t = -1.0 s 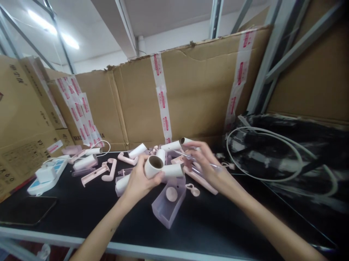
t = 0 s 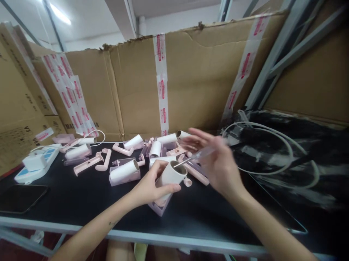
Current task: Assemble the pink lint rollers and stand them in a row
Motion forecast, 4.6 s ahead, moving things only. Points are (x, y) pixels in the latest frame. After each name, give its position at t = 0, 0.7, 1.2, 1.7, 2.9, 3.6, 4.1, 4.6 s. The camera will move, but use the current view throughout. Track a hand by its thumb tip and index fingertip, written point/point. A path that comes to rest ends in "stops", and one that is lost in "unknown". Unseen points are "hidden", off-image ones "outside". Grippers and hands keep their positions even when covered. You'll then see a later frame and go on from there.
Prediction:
white lint roll: (172, 178) (147, 181) (131, 160) (131, 165) (137, 175) (130, 160) (140, 156) (145, 159)
clear purple roller cover: (160, 204) (134, 195) (154, 193) stops
thin clear-handled tool: (197, 155) (209, 140) hidden hidden hidden hidden hidden hidden
round pink end cap: hidden hidden (131, 187) (131, 187) (139, 157) (126, 144) (131, 145) (137, 149)
round pink end cap: (147, 192) (147, 192) (147, 192) (147, 192) (147, 192) (153, 193) (145, 163) (148, 165)
left hand: (180, 190)/(173, 167) (142, 191)/(155, 176) (137, 165)/(139, 152) (137, 171)/(140, 155) (145, 171)/(144, 155) (130, 155)/(129, 144) (135, 145)/(137, 143) (144, 149)/(151, 149)
right hand: (214, 138)/(190, 133) (205, 139)/(202, 133) (201, 149)/(194, 140) unknown

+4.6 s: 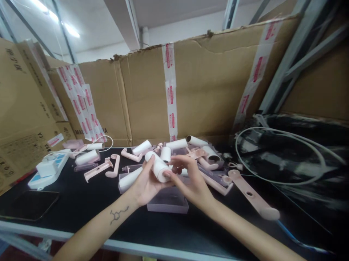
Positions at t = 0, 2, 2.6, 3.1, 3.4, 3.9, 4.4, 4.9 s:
white lint roll: (159, 167) (176, 172) (167, 178) (172, 185) (173, 186) (170, 185) (173, 174) (166, 187)
round pink end cap: (150, 157) (168, 154) hidden hidden hidden hidden hidden hidden
round pink end cap: (165, 175) (184, 192) hidden hidden hidden hidden hidden hidden
pink roller frame: (216, 184) (188, 171) (178, 185) (178, 200) (179, 201) (176, 197) (185, 180) (173, 202)
left hand: (157, 157)/(164, 157) (189, 180)/(165, 150) (168, 200)/(172, 159) (177, 212)/(172, 165) (179, 213)/(175, 166) (173, 210)/(175, 166) (169, 183)/(181, 159) (163, 208)/(177, 188)
right hand: (168, 171)/(169, 162) (194, 154)/(181, 156) (184, 173)/(177, 165) (192, 183)/(189, 183) (193, 183)/(192, 185) (189, 181)/(186, 184) (186, 171)/(186, 170) (184, 200)/(182, 200)

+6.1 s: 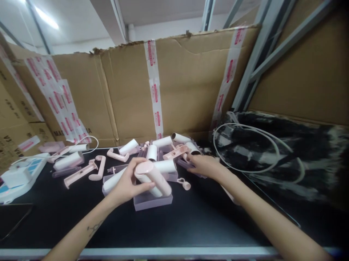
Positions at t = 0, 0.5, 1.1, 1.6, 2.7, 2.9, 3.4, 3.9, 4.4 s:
white lint roll: (152, 186) (160, 198) (167, 201) (171, 200) (164, 206) stops
pink roller frame: (156, 178) (158, 185) (163, 191) (161, 193) (168, 195) stops
translucent purple roller handle: (186, 165) (185, 150) (167, 171) (165, 172) (164, 172) (163, 172) (163, 170) (162, 172) (163, 174)
pink cap with heart loop: (184, 184) (184, 184) hidden hidden (169, 154) (162, 155) stops
left hand: (153, 184)/(144, 162) (157, 193)/(154, 182) (161, 197)/(158, 187) (162, 198)/(159, 188) (175, 174)/(171, 163) (174, 173)/(175, 174) (174, 173)/(172, 181) (173, 172)/(168, 184) (169, 177)/(171, 181)
right hand: (190, 168)/(187, 161) (184, 153)/(186, 141) (166, 177)/(165, 165) (157, 180)/(166, 171) (164, 160)/(165, 157) (157, 162)/(160, 161) (157, 162)/(166, 163) (156, 163)/(164, 163) (150, 161)/(135, 162)

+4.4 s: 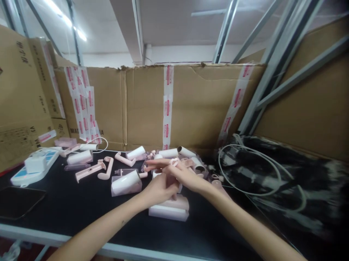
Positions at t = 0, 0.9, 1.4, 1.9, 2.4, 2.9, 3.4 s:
left hand: (177, 185)/(178, 189) (177, 185)/(179, 182) (182, 184)/(181, 184) (183, 179)/(181, 169) (180, 177)/(180, 181) (181, 178)/(181, 168) (181, 180)/(181, 170)
right hand: (163, 167)/(149, 166) (162, 167)/(153, 172) (166, 156)/(156, 160) (165, 165)/(152, 168) (165, 157)/(153, 158) (165, 167)/(150, 169) (165, 167)/(152, 174)

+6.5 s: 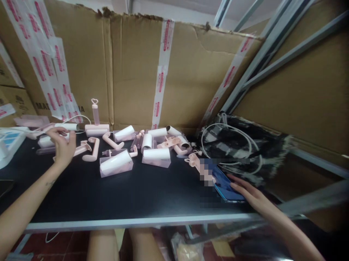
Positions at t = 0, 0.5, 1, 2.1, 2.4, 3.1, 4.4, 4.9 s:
white lint roll: (116, 163) (116, 163) (116, 163) (116, 163) (116, 163) (116, 163) (145, 164) (130, 148)
clear purple roller cover: (117, 169) (117, 169) (117, 169) (117, 169) (117, 169) (117, 169) (144, 173) (125, 163)
left hand: (72, 134)/(62, 132) (70, 134)/(59, 130) (69, 134)/(58, 129) (70, 134)/(59, 129) (71, 134)/(60, 129) (71, 134)/(61, 129) (153, 174)/(151, 157) (136, 155)/(131, 143)
right hand: (231, 183)/(225, 175) (237, 179)/(234, 174) (246, 196)/(235, 199) (244, 194)/(233, 193) (231, 191)/(246, 174) (235, 191)/(243, 177) (162, 157)/(156, 153) (186, 156)/(183, 154)

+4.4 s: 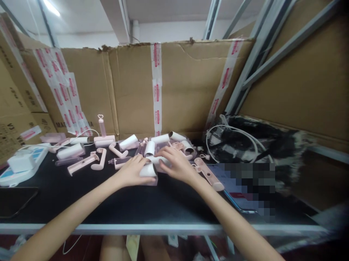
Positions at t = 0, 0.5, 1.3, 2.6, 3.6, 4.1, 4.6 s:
white lint roll: (146, 170) (131, 157) (150, 177) (146, 181) (154, 169) (164, 164) (151, 181)
clear purple roller cover: (145, 180) (126, 170) (124, 167) (124, 167) (125, 161) (123, 172) (123, 172)
round pink end cap: hidden hidden (125, 170) (143, 168) (161, 158) (171, 153) (149, 170)
round pink end cap: hidden (133, 169) (133, 169) (133, 169) (122, 154) (145, 175) hidden
left hand: (153, 181)/(151, 164) (136, 162)/(132, 152) (153, 186)/(150, 169) (152, 190)/(152, 169) (126, 159)/(132, 153) (141, 182)/(144, 171) (135, 179)/(139, 161)
right hand: (160, 163)/(154, 159) (189, 162)/(186, 160) (163, 161)/(161, 151) (153, 183)/(142, 175) (160, 171)/(157, 156) (168, 164)/(167, 150) (153, 182)/(145, 170)

